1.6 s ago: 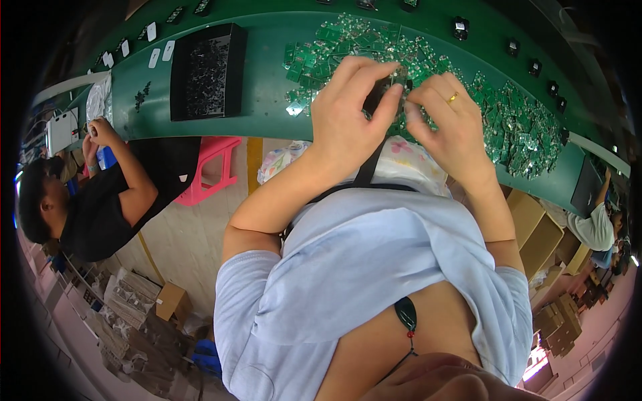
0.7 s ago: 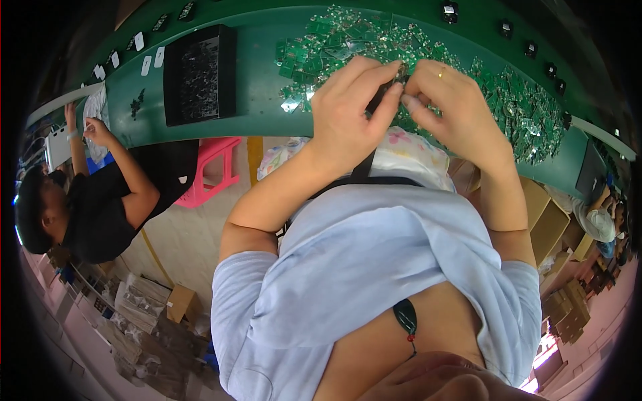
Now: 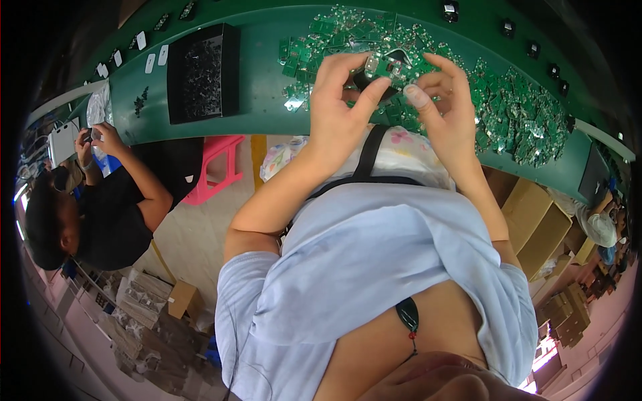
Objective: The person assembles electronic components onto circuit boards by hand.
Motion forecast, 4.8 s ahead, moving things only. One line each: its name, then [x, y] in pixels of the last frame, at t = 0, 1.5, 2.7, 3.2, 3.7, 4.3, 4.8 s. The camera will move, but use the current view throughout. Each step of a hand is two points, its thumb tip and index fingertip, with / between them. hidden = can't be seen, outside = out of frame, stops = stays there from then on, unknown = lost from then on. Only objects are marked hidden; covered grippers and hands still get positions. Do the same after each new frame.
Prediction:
black plastic casing: [373, 78] [408, 88] outside outside stops
green circuit board: [389, 70] [420, 87] outside outside stops
black plastic casing: hidden hidden hidden outside [319, 24] [365, 67] [386, 85]
black plastic casing: hidden hidden outside outside outside [477, 17] [477, 17]
left hand: [385, 84]/[373, 57] [407, 92]/[396, 77] outside outside [311, 22]/[304, 18] [355, 64]/[357, 59] [379, 81]/[377, 78]
right hand: [406, 88]/[427, 57] [428, 98]/[431, 91] [415, 0]/[418, 7] outside outside [447, 53]/[450, 44] [425, 44]/[436, 37]

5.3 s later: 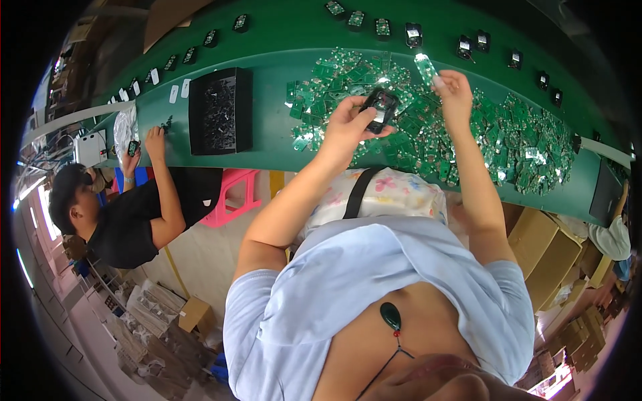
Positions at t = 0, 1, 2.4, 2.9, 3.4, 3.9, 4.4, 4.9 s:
black plastic casing: [378, 109] [407, 133] [412, 139] [392, 147] [369, 149] [368, 148] [379, 143] [389, 134]
green circuit board: [427, 70] [413, 127] [439, 143] [410, 158] [386, 143] [385, 138] [395, 138] [413, 134]
left hand: [373, 108]/[375, 102] [403, 118]/[403, 109] [410, 125]/[411, 120] [407, 153]/[412, 136] [398, 148]/[400, 120] [396, 142]/[404, 115] [391, 144]/[396, 118] [397, 129]/[396, 109]
right hand: [435, 77]/[441, 72] [424, 133]/[432, 125] [426, 141]/[431, 134] [426, 149]/[431, 141] [418, 156]/[423, 151] [417, 153]/[418, 143] [407, 150]/[411, 139] [435, 136]/[447, 120]

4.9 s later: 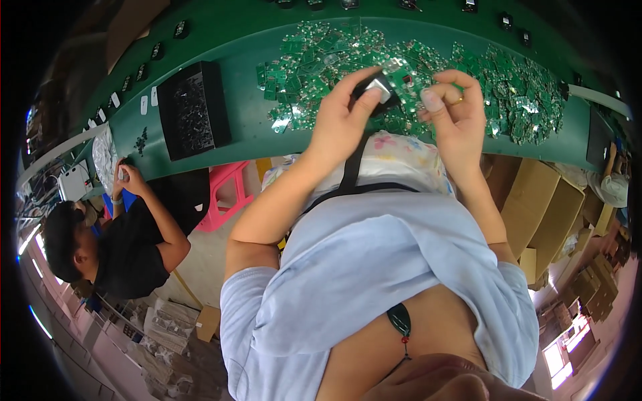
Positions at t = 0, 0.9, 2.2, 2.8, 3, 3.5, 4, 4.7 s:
black plastic casing: [376, 92] [388, 77] [367, 6] outside outside outside outside outside
green circuit board: [405, 85] [400, 71] [368, 4] outside outside outside outside outside
black plastic casing: [350, 3] [350, 3] [350, 3] outside [343, 19] [326, 74] [329, 60] [316, 51]
left hand: [381, 91]/[376, 70] [392, 90]/[380, 77] [372, 19]/[360, 15] [340, 2]/outside [344, 28]/[330, 17] [325, 86]/[318, 75] [332, 75]/[324, 65] [324, 61]/[322, 54]
right hand: [425, 91]/[434, 73] [412, 90]/[411, 84] [380, 22]/[385, 13] [363, 4]/outside [363, 31]/[367, 23] [375, 7]/outside [369, 6]/outside [388, 37]/[379, 33]

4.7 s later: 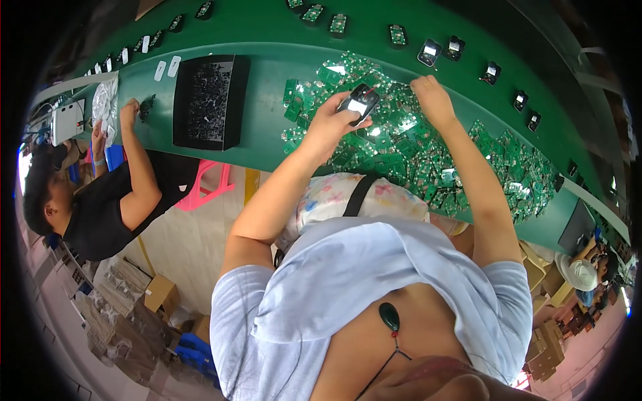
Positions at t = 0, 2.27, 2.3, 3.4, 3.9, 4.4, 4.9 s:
black plastic casing: [359, 104] [384, 180] [384, 180] [379, 191] [386, 192] [382, 172] [401, 159]
green circuit board: hidden [400, 213] [400, 213] [399, 199] [404, 196] [407, 177] [392, 188]
left hand: [358, 106]/[358, 95] [400, 181]/[404, 173] [400, 181]/[405, 172] [398, 184]/[401, 164] [402, 181]/[407, 166] [395, 164]/[395, 135] [400, 161]/[399, 146]
right hand: [420, 92]/[414, 84] [409, 188]/[416, 182] [409, 187]/[417, 182] [412, 204]/[415, 199] [413, 193]/[415, 191] [413, 180]/[432, 155] [405, 188]/[401, 180]

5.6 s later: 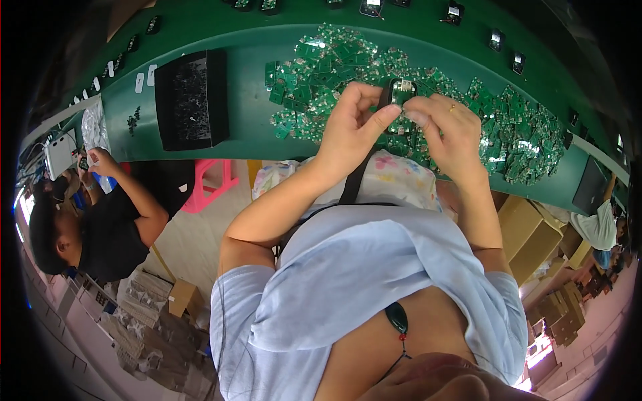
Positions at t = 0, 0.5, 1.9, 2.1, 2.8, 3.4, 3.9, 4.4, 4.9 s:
black plastic casing: [397, 100] [393, 81] [393, 8] stops
green circuit board: [402, 100] [398, 79] [394, 7] stops
black plastic casing: [371, 7] [371, 7] [375, 29] [364, 62] [320, 101] [347, 100] [352, 114] [369, 131] [376, 130]
green circuit board: hidden hidden hidden hidden hidden [397, 82] [383, 107] [387, 128] [399, 130]
left hand: [398, 108]/[385, 96] [393, 84]/[382, 75] [364, 21]/[356, 12] [355, 59]/[351, 41] [319, 110]/[313, 94] [344, 113]/[335, 90] [358, 127]/[347, 95] [385, 133]/[376, 114] [389, 143]/[398, 139]
right hand: [414, 112]/[414, 106] [399, 95]/[412, 67] [395, 39]/[406, 31] [382, 69]/[383, 58] [348, 66]/[351, 50] [415, 96]/[412, 85] [400, 115]/[399, 107] [399, 130]/[404, 122] [407, 148]/[418, 149]

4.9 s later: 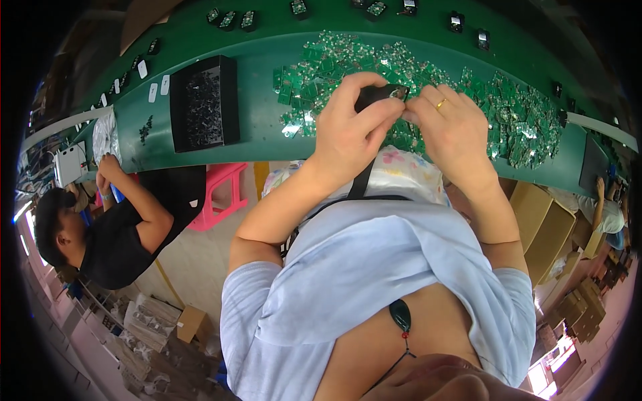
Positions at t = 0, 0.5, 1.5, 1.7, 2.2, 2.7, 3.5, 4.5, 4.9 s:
black plastic casing: [379, 97] [376, 109] [379, 111] [379, 110] [382, 111] [377, 105] [395, 97] [395, 81] [398, 61]
green circuit board: [399, 96] [400, 126] [398, 106] [398, 104] [401, 96] [400, 97] [405, 107] [397, 80] [398, 59]
left hand: [392, 111]/[399, 102] [393, 110]/[393, 102] [392, 108]/[383, 86] [391, 106]/[385, 86] [395, 106]/[394, 89] [377, 100]/[374, 79] [393, 101]/[391, 86] [393, 86]/[385, 72] [397, 62]/[390, 55]
right hand: [410, 114]/[419, 112] [410, 115]/[415, 107] [413, 131]/[413, 114] [413, 129]/[413, 113] [413, 130]/[410, 118] [424, 102]/[435, 83] [415, 111]/[413, 105] [404, 93]/[403, 81] [400, 69]/[402, 64]

